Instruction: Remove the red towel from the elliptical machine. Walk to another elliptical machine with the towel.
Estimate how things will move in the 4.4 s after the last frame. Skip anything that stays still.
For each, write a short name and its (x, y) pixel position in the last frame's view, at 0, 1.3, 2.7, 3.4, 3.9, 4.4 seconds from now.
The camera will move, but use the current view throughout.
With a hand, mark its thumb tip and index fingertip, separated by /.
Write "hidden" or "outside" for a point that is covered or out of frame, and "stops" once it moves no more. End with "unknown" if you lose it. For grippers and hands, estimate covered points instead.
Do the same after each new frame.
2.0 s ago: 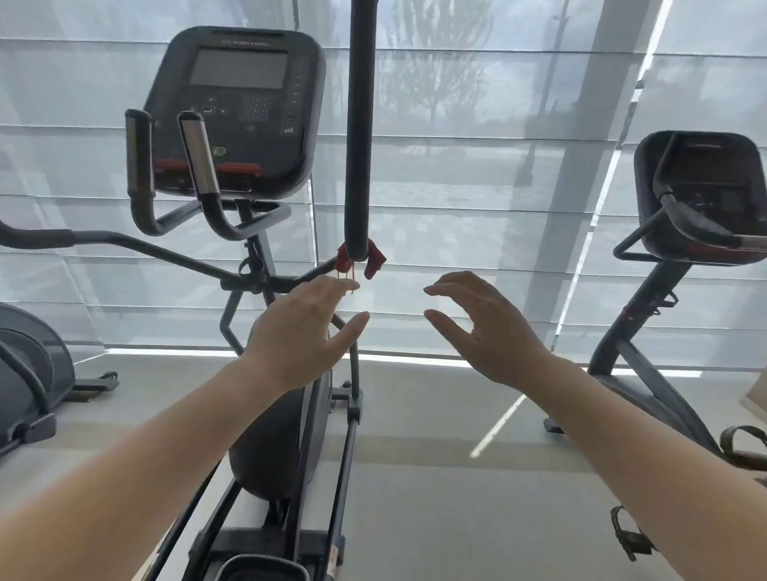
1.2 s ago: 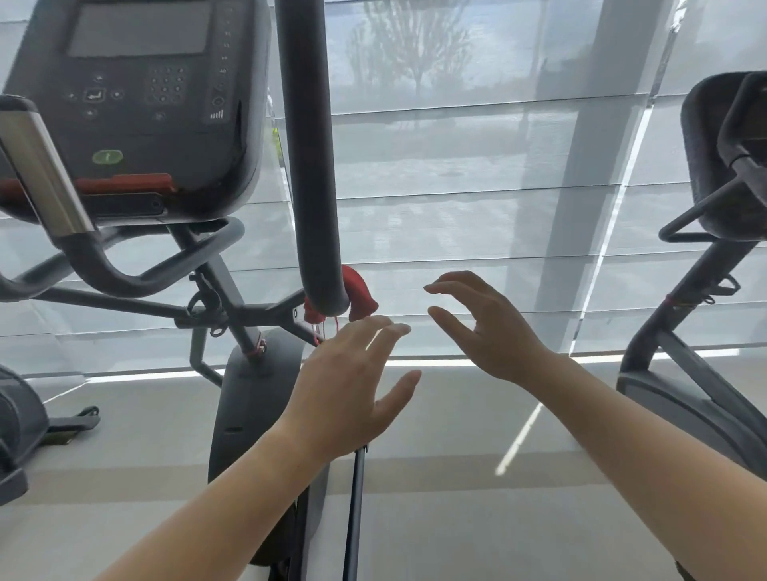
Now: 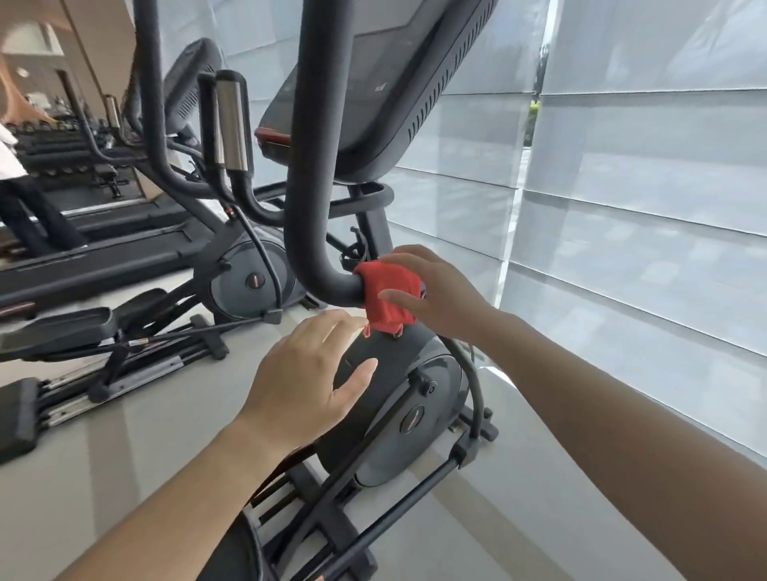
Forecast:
red drawstring cloth towel: (388, 295) outside hidden hidden hidden hidden
left hand: (370, 358)/(365, 325) outside unknown
right hand: (380, 293)/(377, 261) outside unknown

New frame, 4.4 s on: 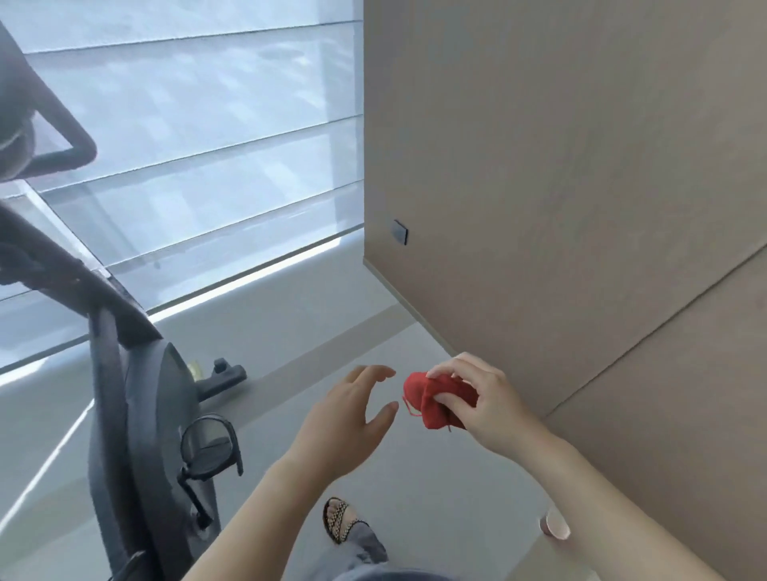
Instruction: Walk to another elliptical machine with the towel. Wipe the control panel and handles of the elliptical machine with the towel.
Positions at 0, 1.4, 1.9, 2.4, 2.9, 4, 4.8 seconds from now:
red drawstring cloth towel: (437, 399) (177, 92) outside outside outside outside outside
left hand: (398, 398)/(397, 366) (161, 65)/(150, 56) outside outside outside outside outside
right hand: (438, 394)/(427, 383) (171, 83)/(153, 68) outside outside outside outside outside

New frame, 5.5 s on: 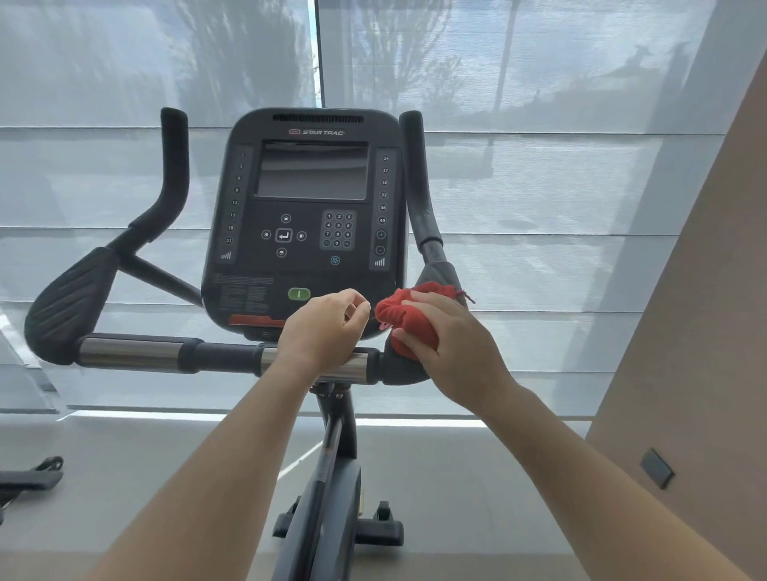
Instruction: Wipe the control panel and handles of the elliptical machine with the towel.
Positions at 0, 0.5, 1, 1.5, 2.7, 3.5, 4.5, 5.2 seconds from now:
red drawstring cloth towel: (415, 316) (439, 260) (420, 290) (419, 323) (424, 291) (449, 216) (420, 185) (420, 212)
left hand: (364, 298)/(365, 308) (362, 295)/(361, 291) (366, 297)/(364, 295) (362, 297)/(364, 302) (360, 300)/(364, 302) (381, 222)/(379, 220) (375, 247)/(367, 216) (375, 252)/(368, 219)
right hand: (394, 327)/(398, 302) (425, 258)/(431, 248) (405, 293)/(408, 274) (397, 332)/(400, 311) (406, 301)/(405, 279) (442, 202)/(445, 196) (414, 198)/(415, 166) (416, 223)/(406, 204)

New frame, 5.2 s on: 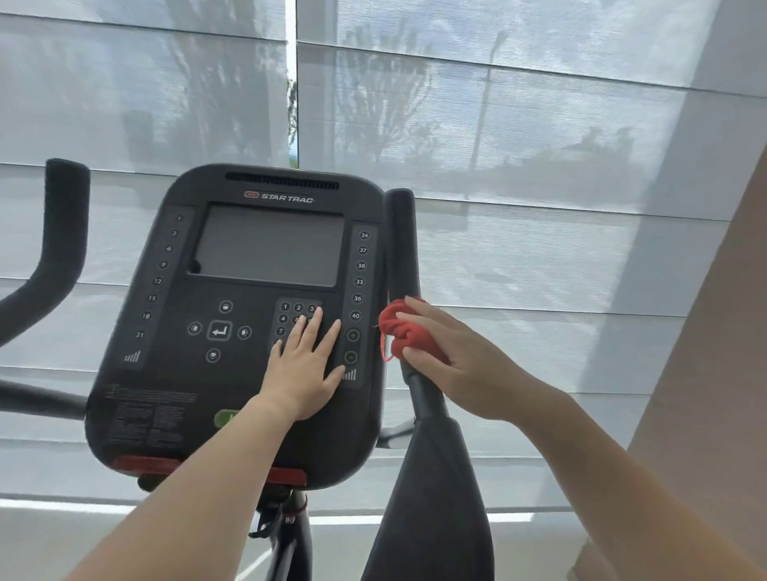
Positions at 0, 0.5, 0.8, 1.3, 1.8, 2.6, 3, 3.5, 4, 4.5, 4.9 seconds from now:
red drawstring cloth towel: (410, 332) (409, 337) (407, 335) (396, 339) (403, 338) (400, 337) (397, 350) (416, 219) (396, 247) (401, 261) (420, 252)
right hand: (403, 352)/(389, 315) (401, 348)/(385, 330) (393, 347)/(390, 314) (376, 361)/(368, 335) (386, 358)/(401, 304) (402, 331)/(398, 322) (393, 362)/(389, 340) (415, 218)/(424, 197) (385, 263)/(419, 205) (400, 271)/(412, 227) (424, 247)/(425, 213)

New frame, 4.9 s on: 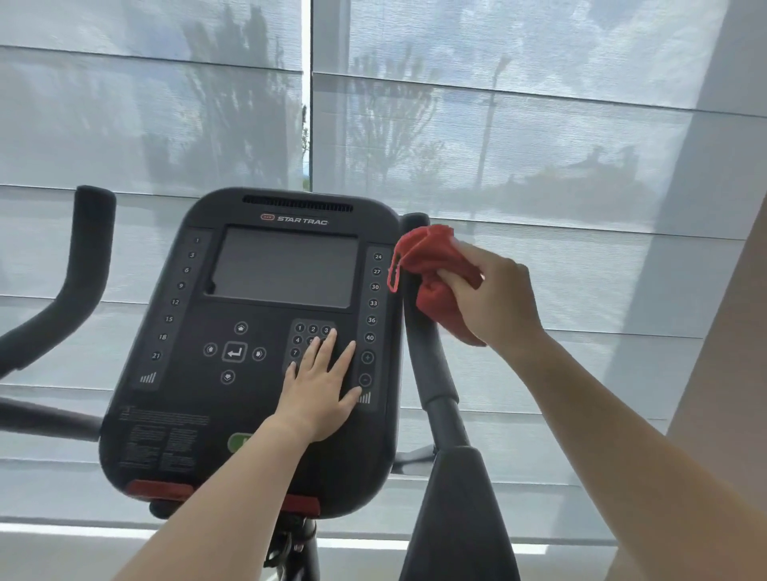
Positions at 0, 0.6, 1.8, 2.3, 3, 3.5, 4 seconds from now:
red drawstring cloth towel: (437, 276) (420, 275) (425, 327) (424, 361) (436, 395) (437, 398) (460, 314)
right hand: (441, 271)/(442, 237) (425, 270)/(423, 233) (424, 317)/(418, 291) (414, 357)/(404, 332) (422, 393)/(412, 367) (422, 395)/(409, 373) (453, 293)/(447, 265)

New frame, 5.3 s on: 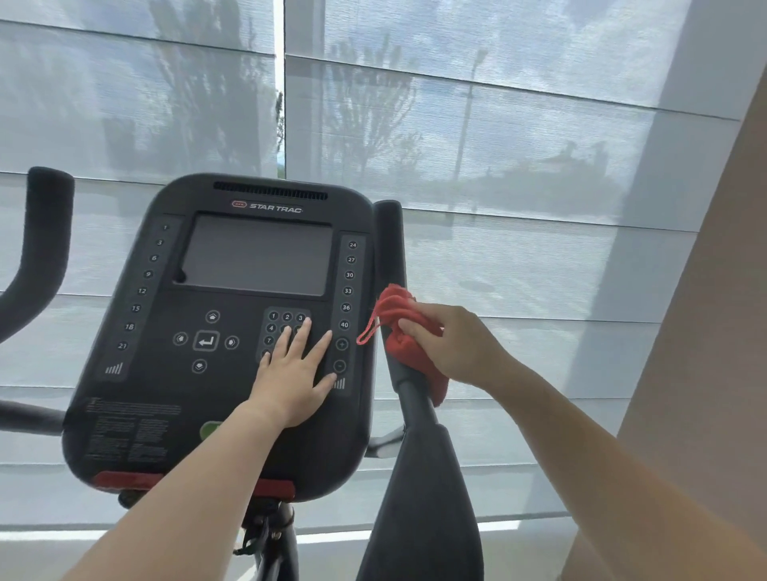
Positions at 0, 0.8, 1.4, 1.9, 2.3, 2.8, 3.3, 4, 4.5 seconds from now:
red drawstring cloth towel: (410, 335) (403, 293) (389, 248) (379, 262) (401, 347) (411, 367) (399, 355) (409, 220) (382, 225)
right hand: (401, 322)/(397, 307) (392, 292)/(390, 256) (380, 246)/(383, 214) (373, 285)/(371, 243) (391, 329)/(378, 318) (402, 348)/(389, 330) (385, 348)/(383, 319) (400, 199)/(398, 179) (361, 207)/(366, 189)

